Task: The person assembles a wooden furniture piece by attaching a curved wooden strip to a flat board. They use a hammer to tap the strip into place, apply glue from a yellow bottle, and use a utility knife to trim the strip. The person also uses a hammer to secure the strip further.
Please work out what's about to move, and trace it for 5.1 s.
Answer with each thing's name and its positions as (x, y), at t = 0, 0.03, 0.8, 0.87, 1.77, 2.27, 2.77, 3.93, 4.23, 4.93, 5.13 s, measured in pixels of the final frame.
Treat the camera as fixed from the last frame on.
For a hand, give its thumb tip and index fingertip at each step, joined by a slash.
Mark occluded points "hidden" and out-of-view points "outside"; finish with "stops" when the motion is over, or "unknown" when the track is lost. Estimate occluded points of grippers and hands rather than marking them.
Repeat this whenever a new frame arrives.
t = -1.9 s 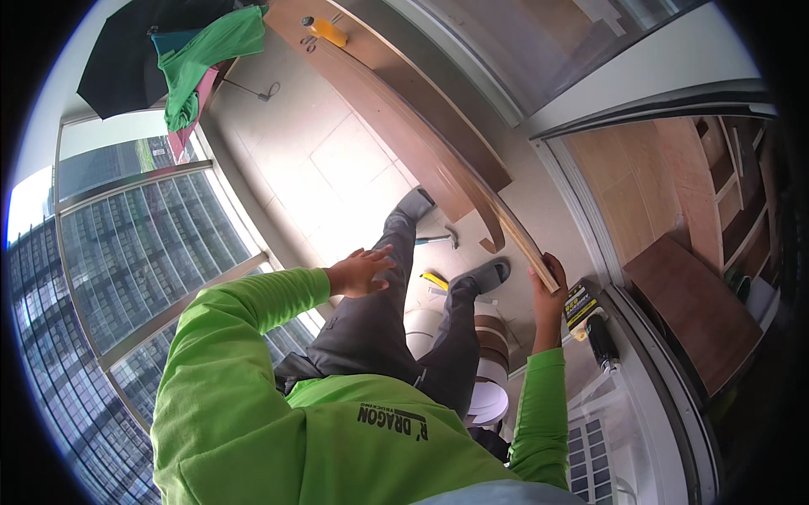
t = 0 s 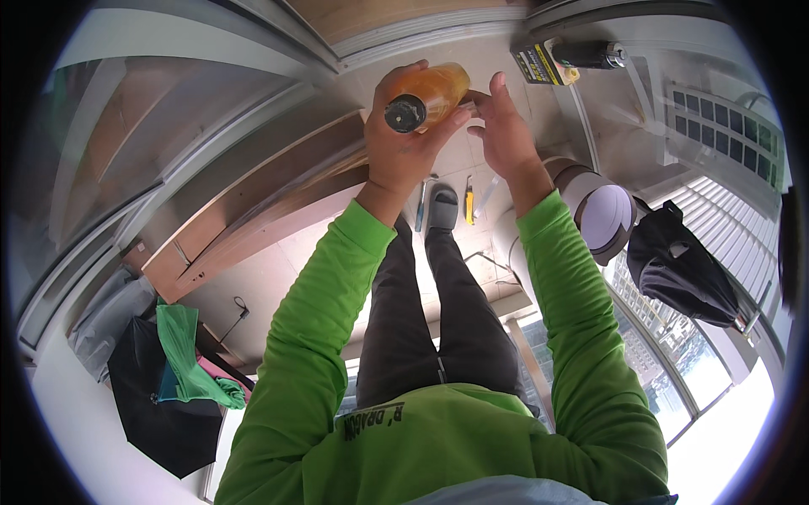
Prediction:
yellow glue bottle with black cap: (430, 93) (429, 93) (550, 97) (553, 117) (563, 98) (551, 92) (553, 109) (540, 106) (541, 103) (558, 109) (564, 103)
flat brown plywood board: (310, 181) (309, 180) (324, 177) (321, 177) (332, 166) (336, 164) (336, 164) (321, 167) stops
curved wood veneer edging strip: (310, 194) (310, 194) (310, 194) (313, 191) (331, 177) (337, 172) (334, 170) (322, 168) stops
left hand: (465, 116)/(419, 69) (466, 119)/(420, 71) (474, 114)/(449, 102) (474, 110)/(450, 110) (458, 131)/(445, 122) (461, 129)/(451, 124) (453, 124)/(450, 117) (391, 145)/(390, 147) (390, 144)/(389, 145) (398, 143)/(391, 134) (398, 144)/(390, 137)
right hand: (495, 77)/(460, 89) (493, 72)/(459, 87) (573, 74)/(548, 69) (580, 87)/(553, 82) (575, 94)/(558, 71) (559, 80)/(546, 69) (517, 108)/(538, 76) (490, 112)/(519, 78) (493, 106)/(518, 76) (522, 110)/(541, 86) (528, 99)/(550, 72)

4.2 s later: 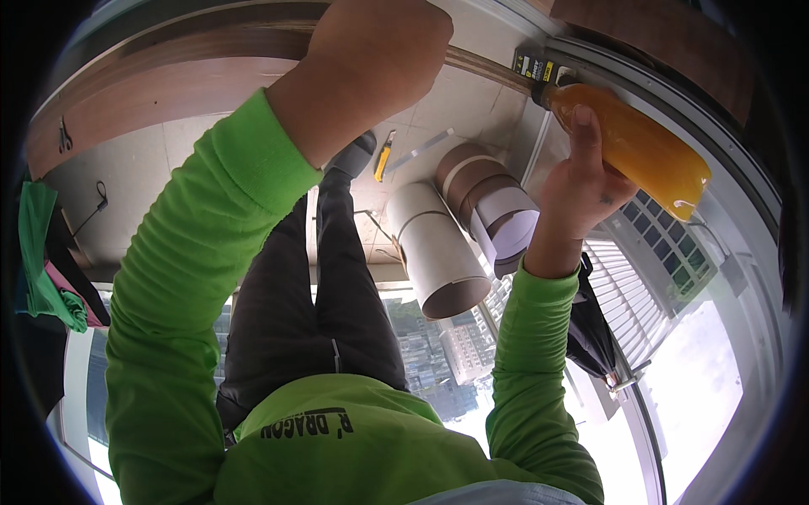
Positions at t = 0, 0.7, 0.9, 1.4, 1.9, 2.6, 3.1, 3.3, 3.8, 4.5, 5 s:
yellow glue bottle with black cap: (628, 145) (617, 154) (635, 157) (628, 149) (621, 129) (612, 134) (611, 161) (601, 165) (601, 164) (599, 137) (594, 133)
flat brown plywood board: (297, 30) (295, 33) (295, 36) (268, 36) (348, 47) (224, 46) (224, 33) (228, 31) (256, 33) (277, 41) (275, 42)
curved wood veneer edging strip: (272, 44) (272, 46) (272, 49) (252, 48) (302, 67) (307, 41) outside hidden hidden (109, 72) (115, 70)
left hand: (409, 53)/(401, 55) (413, 58)/(411, 44) (411, 60)/(407, 46) (393, 51)/(388, 34) (342, 97)/(349, 20) (204, 39)/(217, 8) (112, 30)/outside unknown
right hand: (574, 105)/(610, 101) (581, 125)/(608, 120) (605, 127)/(629, 120) (576, 116)/(619, 110) (615, 119)/(620, 88) (644, 154)/(628, 106) (637, 178)/(621, 133) (625, 180)/(608, 132) (633, 192)/(614, 139) (617, 136)/(606, 112) (606, 128)/(599, 106)

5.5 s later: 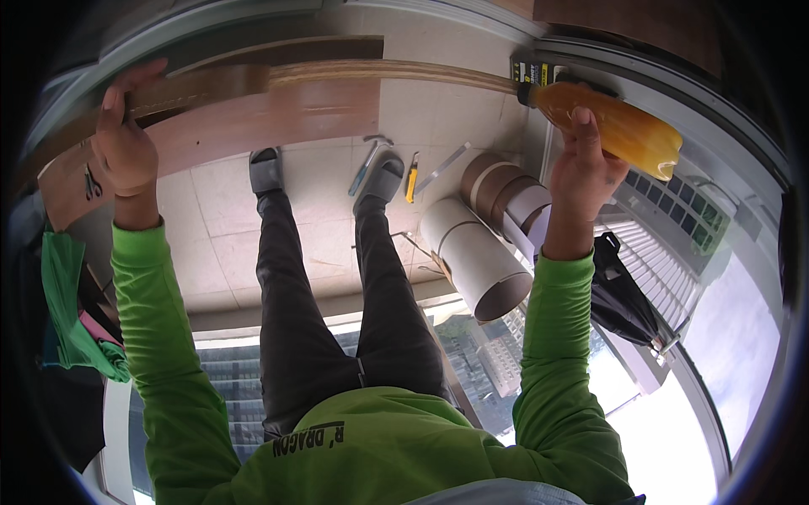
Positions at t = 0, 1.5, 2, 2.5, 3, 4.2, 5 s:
yellow glue bottle with black cap: (609, 126) (598, 116) (619, 129) (618, 131) (587, 125) (567, 117) (541, 114)
right hand: (581, 113)/(604, 99) (553, 92)/(583, 87) (580, 107)/(604, 104) (584, 105)/(610, 104) (545, 100)/(579, 94) (511, 89)/(548, 78) (460, 90)/(512, 63)

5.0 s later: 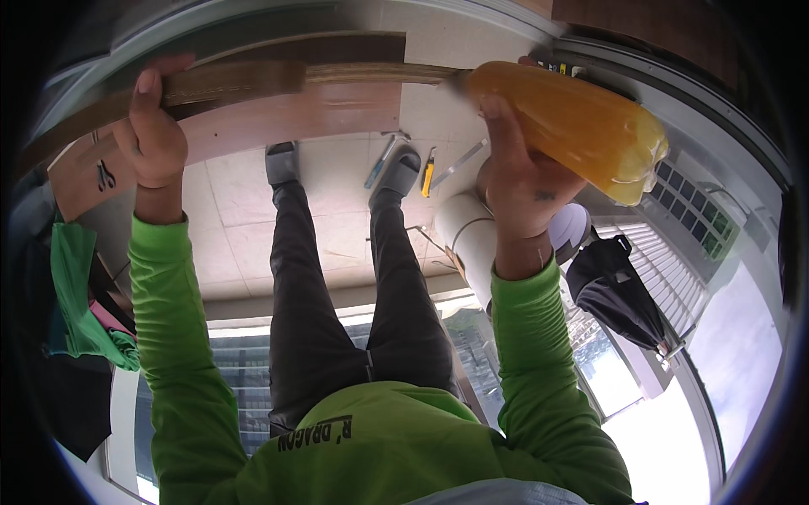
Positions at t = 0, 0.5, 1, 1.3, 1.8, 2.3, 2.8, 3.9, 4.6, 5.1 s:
yellow glue bottle with black cap: (569, 126) (608, 131) (641, 151) (583, 111) (553, 89) (552, 104) (541, 110) (556, 104) (519, 111) (450, 77)
flat brown plywood board: (351, 72) (345, 74) (344, 77) (334, 78) (325, 77) (336, 77) (333, 80) (332, 79) (337, 78) (256, 93)
curved wood veneer edging strip: (174, 88) (171, 94) (171, 97) (176, 93) (179, 92) (148, 92) (144, 91) (147, 94) (147, 91) (127, 103)
left hand: (137, 89)/(180, 59) (134, 92)/(178, 63) (139, 91)/(184, 60) (137, 91)/(183, 60) (140, 80)/(184, 67) (156, 75)/(193, 57) (162, 74)/(194, 62) (159, 74)/(192, 59) (159, 74)/(191, 59) (134, 94)/(178, 59)
right hand: (491, 97)/(543, 74) (552, 102)/(588, 92) (681, 167)/(662, 128) (626, 120)/(605, 88) (577, 84)/(567, 62) (496, 89)/(552, 52) (478, 98)/(536, 58) (492, 87)/(550, 53) (454, 100)/(517, 55) (365, 90)/(422, 22)

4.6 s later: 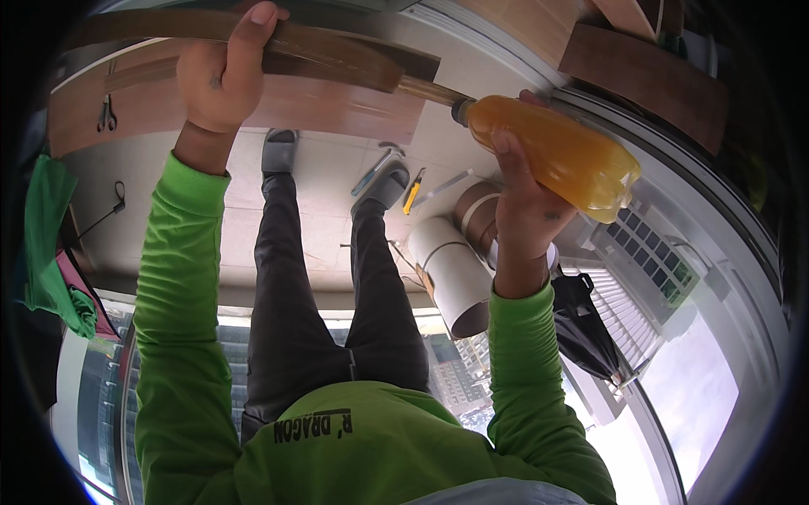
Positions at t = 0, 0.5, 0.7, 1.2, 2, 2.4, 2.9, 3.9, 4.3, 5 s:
yellow glue bottle with black cap: (552, 153) (518, 116) (520, 117) (501, 115) (526, 118) (527, 136) (589, 128) (464, 44) (583, 131) (552, 159)
flat brown plywood board: (411, 85) (331, 72) (320, 73) (306, 74) (315, 75) (337, 71) (390, 85) (392, 95) (396, 87) (398, 86)
curved wood veneer edging strip: (225, 25) (196, 30) (179, 34) (170, 40) (172, 41) (178, 38) (168, 55) (174, 65) (176, 53) (177, 46)
left hand: (250, 13)/(277, 14) (212, 22)/(262, 9) (198, 29)/(254, 7) (190, 20)/(249, 11) (194, 34)/(252, 11) (192, 29)/(250, 10) (195, 39)/(247, 22) (197, 48)/(252, 24) (203, 33)/(250, 27) (194, 32)/(253, 10)
right hand: (506, 132)/(560, 111) (449, 105)/(509, 68) (440, 109)/(495, 67) (423, 112)/(469, 62) (459, 100)/(512, 69) (454, 121)/(507, 88) (592, 109)/(597, 96) (465, 11)/(454, 24) (571, 127)/(588, 99) (500, 139)/(549, 115)

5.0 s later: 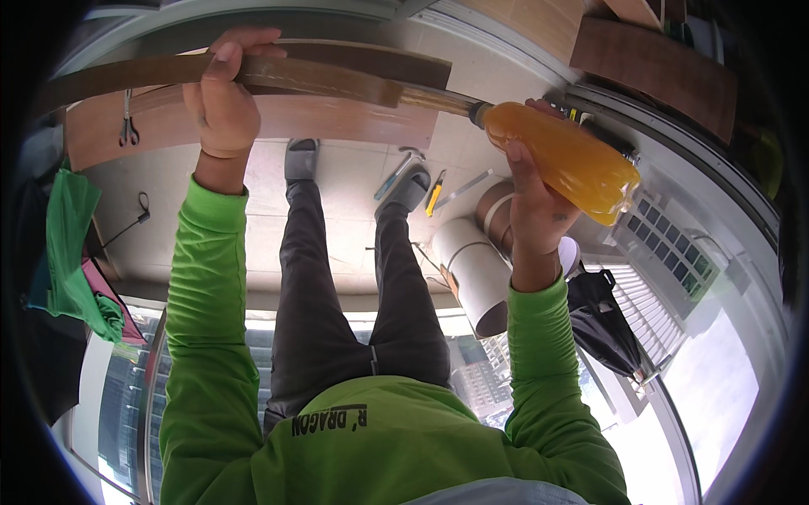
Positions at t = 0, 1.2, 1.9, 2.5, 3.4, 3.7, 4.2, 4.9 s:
yellow glue bottle with black cap: (560, 158) (629, 185) (543, 148) (588, 239) (520, 172) (520, 145) (474, 80) (413, 42)
flat brown plywood board: (411, 96) (422, 95) (393, 94) (418, 96) (310, 164) (320, 161) (372, 151) (377, 159)
curved wood veneer edging strip: (198, 68) (242, 76) (219, 68) (192, 67) (106, 141) (90, 138) (136, 113) (141, 130)
left hand: (214, 55)/(268, 31) (196, 57)/(239, 34) (193, 54)/(241, 36) (214, 49)/(261, 48) (110, 139)/(149, 115) (113, 132)/(137, 113) (137, 105)/(173, 86) (150, 132)/(180, 113)
right hand: (509, 141)/(554, 116) (592, 156)/(608, 152) (476, 133)/(529, 108) (594, 227)/(580, 219) (516, 165)/(510, 172) (522, 139)/(512, 142) (470, 71)/(462, 74) (405, 34)/(402, 42)

